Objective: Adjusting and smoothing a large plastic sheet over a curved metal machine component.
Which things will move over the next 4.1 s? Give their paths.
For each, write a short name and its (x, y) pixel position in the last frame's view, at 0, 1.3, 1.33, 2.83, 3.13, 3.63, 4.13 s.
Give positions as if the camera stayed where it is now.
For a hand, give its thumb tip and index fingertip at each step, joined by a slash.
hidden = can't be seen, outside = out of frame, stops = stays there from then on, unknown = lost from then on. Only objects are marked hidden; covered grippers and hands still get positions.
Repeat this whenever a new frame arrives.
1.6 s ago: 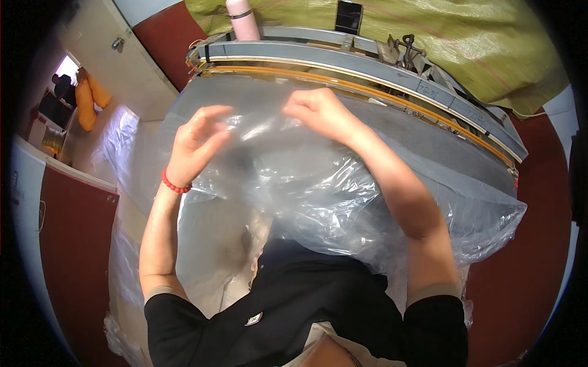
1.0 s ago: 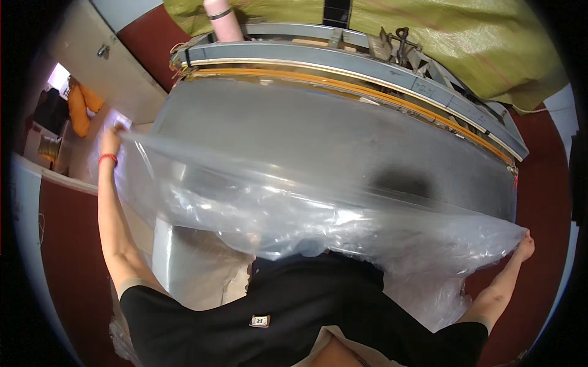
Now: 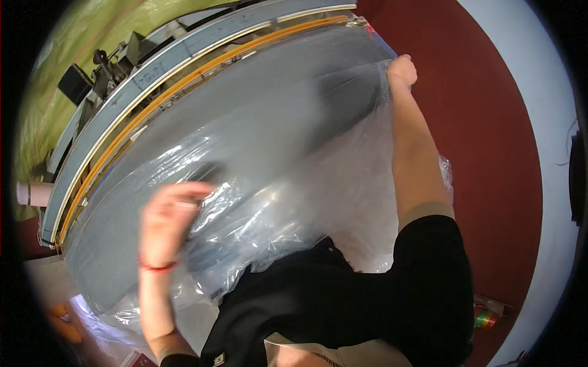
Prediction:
large clear plastic sheet: (262, 183) (225, 195) (223, 197) (192, 191) (196, 178) (185, 189) (200, 191)
left hand: (183, 213)/(191, 196) (111, 276)/(115, 270) (103, 264)/(105, 258) (67, 229)/(71, 230) (66, 221)/(70, 225) (66, 236)/(66, 240) (88, 220)/(90, 219)
right hand: (402, 58)/(404, 61) (396, 57)/(402, 58) (398, 58)/(403, 59) (341, 18)/(345, 20) (314, 20)/(319, 27) (324, 18)/(326, 19) (399, 45)/(402, 46)

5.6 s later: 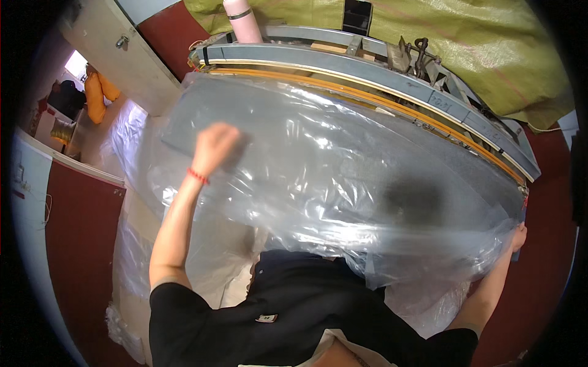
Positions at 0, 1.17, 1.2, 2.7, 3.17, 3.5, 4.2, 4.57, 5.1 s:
large clear plastic sheet: (322, 179) (393, 205) (392, 204) (290, 188) (338, 203) (337, 205) (344, 216) (365, 215) (391, 190)
left hand: (236, 138)/(236, 138) (456, 298)/(460, 293) (449, 309)/(452, 308) (92, 125)/(100, 114) (237, 151)/(237, 128) (281, 99)/(278, 88) (275, 119)/(271, 115) (266, 102)/(263, 103) (239, 70)/(237, 75)
right hand: (523, 221)/(521, 226) (523, 223)/(521, 229) (523, 224)/(521, 229) (523, 220)/(524, 222) (524, 221)/(523, 226) (524, 223)/(523, 229) (535, 236)/(531, 233) (539, 232)/(536, 229) (519, 175)/(517, 180)

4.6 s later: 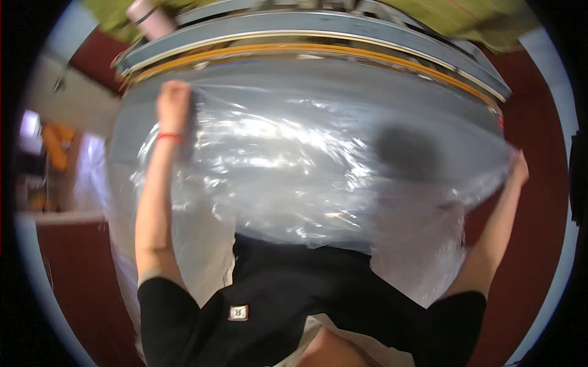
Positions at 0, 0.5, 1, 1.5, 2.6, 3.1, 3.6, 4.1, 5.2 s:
large clear plastic sheet: (317, 170) (339, 138) (325, 138) (273, 148) (286, 182) (311, 162) (307, 154) (314, 146) (314, 137)
left hand: (187, 89)/(185, 92) (162, 69)/(161, 75) (156, 72)/(161, 70) (124, 111)/(123, 110) (135, 152)/(143, 151) (182, 104)/(182, 94) (202, 84)/(199, 83) (179, 63)/(186, 65) (157, 70)/(163, 72)
right hand: (521, 151)/(517, 148) (483, 95)/(482, 101) (494, 98)/(491, 100) (323, 77)/(327, 81) (482, 139)/(483, 139) (484, 143)/(484, 143) (484, 142)/(485, 143) (491, 125)/(486, 123) (471, 88)/(468, 92)

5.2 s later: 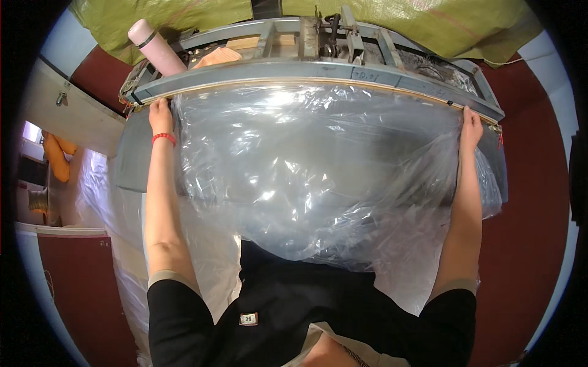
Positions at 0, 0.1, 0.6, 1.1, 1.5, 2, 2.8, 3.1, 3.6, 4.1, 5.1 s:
large clear plastic sheet: (317, 170) (320, 174) (308, 223) (327, 227) (344, 234) (259, 185) (363, 197) (352, 189) (389, 217) (311, 214) (303, 189)
left hand: (159, 97)/(164, 99) (170, 101)/(167, 106) (222, 143)/(235, 137) (325, 239)/(329, 218) (267, 246)/(270, 242) (79, 165)/(76, 169) (152, 107)/(155, 101) (409, 269)/(421, 249) (372, 285)/(393, 274) (90, 225)/(93, 203) (161, 152)/(151, 134)
right hand: (470, 110)/(467, 113) (470, 116)/(469, 124) (471, 166)/(471, 164) (317, 129)/(311, 135) (489, 106)/(474, 103) (495, 144)/(493, 143) (499, 163)/(499, 169) (497, 165)/(496, 171) (495, 162)/(494, 165) (499, 166)/(499, 170) (500, 166)/(501, 170)

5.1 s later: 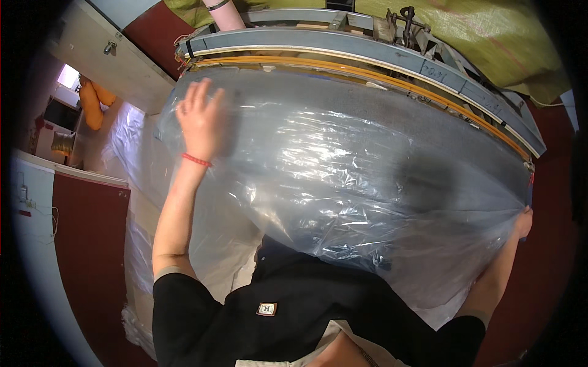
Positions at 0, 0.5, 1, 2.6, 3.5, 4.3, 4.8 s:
large clear plastic sheet: (340, 183) (347, 189) (379, 170) (376, 189) (356, 187) (360, 185) (362, 170)
left hand: (216, 108)/(209, 88) (267, 111)/(267, 95) (225, 70)/(228, 73) (281, 166)/(281, 131) (257, 211)/(252, 188) (254, 102)/(249, 102) (239, 73)/(242, 74)
right hand: (529, 206)/(528, 210) (538, 218)/(535, 214) (534, 174)/(533, 176) (512, 186)/(512, 190) (518, 198)/(518, 204) (518, 200)/(518, 206) (523, 183)/(520, 184)

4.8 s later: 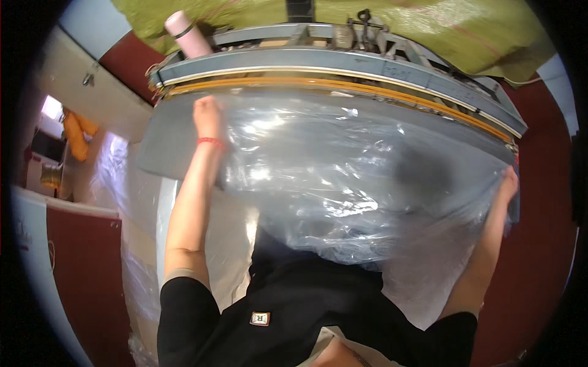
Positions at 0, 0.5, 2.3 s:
large clear plastic sheet: (340, 179) (351, 161) (419, 260)
left hand: (212, 97)/(215, 98) (208, 79)/(207, 86) (360, 236)/(365, 227)
right hand: (510, 168)/(507, 169) (497, 131)/(497, 137) (473, 309)/(476, 317)

